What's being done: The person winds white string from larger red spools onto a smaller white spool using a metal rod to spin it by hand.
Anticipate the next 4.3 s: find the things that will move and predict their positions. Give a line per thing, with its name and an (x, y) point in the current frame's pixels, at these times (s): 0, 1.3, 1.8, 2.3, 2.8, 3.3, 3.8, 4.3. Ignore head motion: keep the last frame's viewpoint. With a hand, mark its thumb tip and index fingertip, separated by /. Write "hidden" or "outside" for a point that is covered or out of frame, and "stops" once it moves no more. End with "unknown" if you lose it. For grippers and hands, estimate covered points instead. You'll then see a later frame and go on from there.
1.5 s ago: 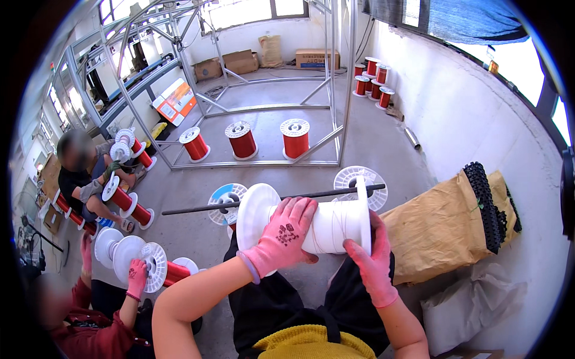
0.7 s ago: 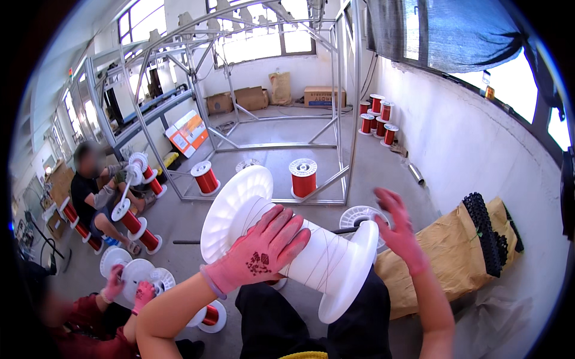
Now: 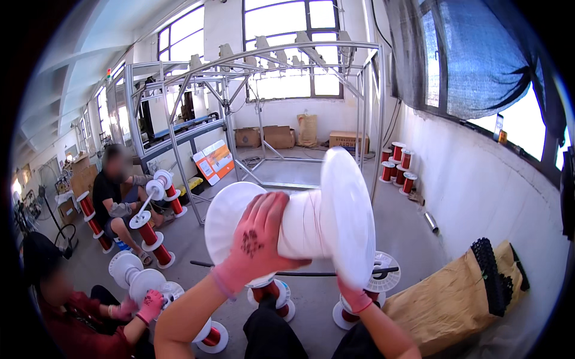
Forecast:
white plastic spool with thin red thread: (292, 226) (295, 253) (306, 212) (325, 256) (323, 215) (326, 208) (323, 254) (343, 202)
left hand: (299, 260)/(285, 202) (302, 273)/(295, 226) (318, 224)/(293, 199) (304, 288)/(326, 232) (331, 232)/(313, 199) (326, 210)/(319, 189) (322, 280)/(338, 224) (344, 214)/(329, 188)
right hand: (335, 265)/(333, 258) (301, 236)/(314, 230) (355, 241)/(350, 235) (361, 206)/(354, 199) (333, 230)/(333, 224) (377, 211)/(376, 211) (368, 188)/(369, 185) (350, 223)/(347, 217)

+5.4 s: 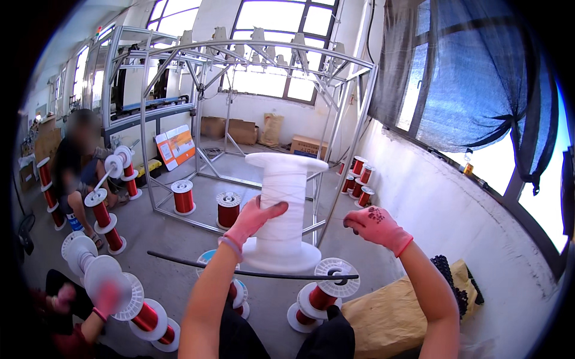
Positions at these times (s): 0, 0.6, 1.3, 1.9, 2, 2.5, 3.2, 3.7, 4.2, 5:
white plastic spool with thin red thread: (282, 211) (303, 264) (325, 315) (351, 324) (360, 317) (391, 295) (393, 282) (382, 283) (338, 280) (343, 279)
long dark metal rod: (251, 274) (251, 274) (251, 274) (251, 274) (251, 274) (278, 277) (269, 273) (260, 272) (273, 276) (269, 276)
left hand: (286, 208)/(278, 200) (301, 292)/(306, 241) (333, 297)/(322, 292) (221, 250)/(220, 243) (231, 267)/(228, 257) (287, 286)/(276, 280) (261, 281)/(248, 275) (258, 282)/(245, 274) (279, 285)/(269, 279) (268, 283)/(255, 277)
right hand: (349, 224)/(348, 225) (373, 272)/(372, 242) (371, 326)/(373, 300) (404, 326)/(402, 315) (410, 316)/(407, 308) (431, 295)/(425, 292) (434, 278)/(427, 276) (422, 278)/(417, 275) (376, 270)/(371, 270) (377, 272)/(370, 276)

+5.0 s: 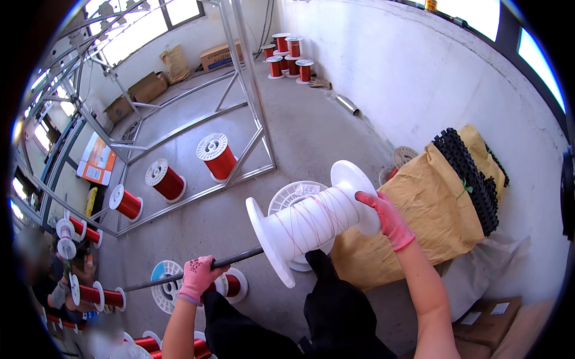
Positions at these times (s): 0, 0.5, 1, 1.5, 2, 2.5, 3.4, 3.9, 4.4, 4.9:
white plastic spool with thin red thread: (311, 221) (301, 210) (300, 213) (287, 219) (272, 218) (277, 221) (254, 238) (208, 262) (207, 272) (234, 255)
long dark metal rod: (220, 263) (206, 265) (199, 264) (191, 268) (183, 272) (183, 274) (188, 276) (185, 269) (177, 278) (176, 277)
left hand: (226, 268)/(211, 267) (213, 268)/(199, 271) (210, 267)/(198, 268) (209, 269)/(192, 272) (197, 275)/(185, 276) (194, 277)/(181, 278) (202, 280)/(187, 280) (175, 279)/(176, 263) (148, 290)/(158, 282) (154, 293)/(150, 276)
right hand: (359, 192)/(351, 194) (349, 187)/(342, 183) (352, 187)/(345, 182) (344, 198)/(337, 190) (327, 197)/(322, 186) (331, 199)/(325, 189) (306, 229)/(305, 200) (242, 262)/(257, 229) (230, 302)/(242, 271) (263, 289)/(278, 252)

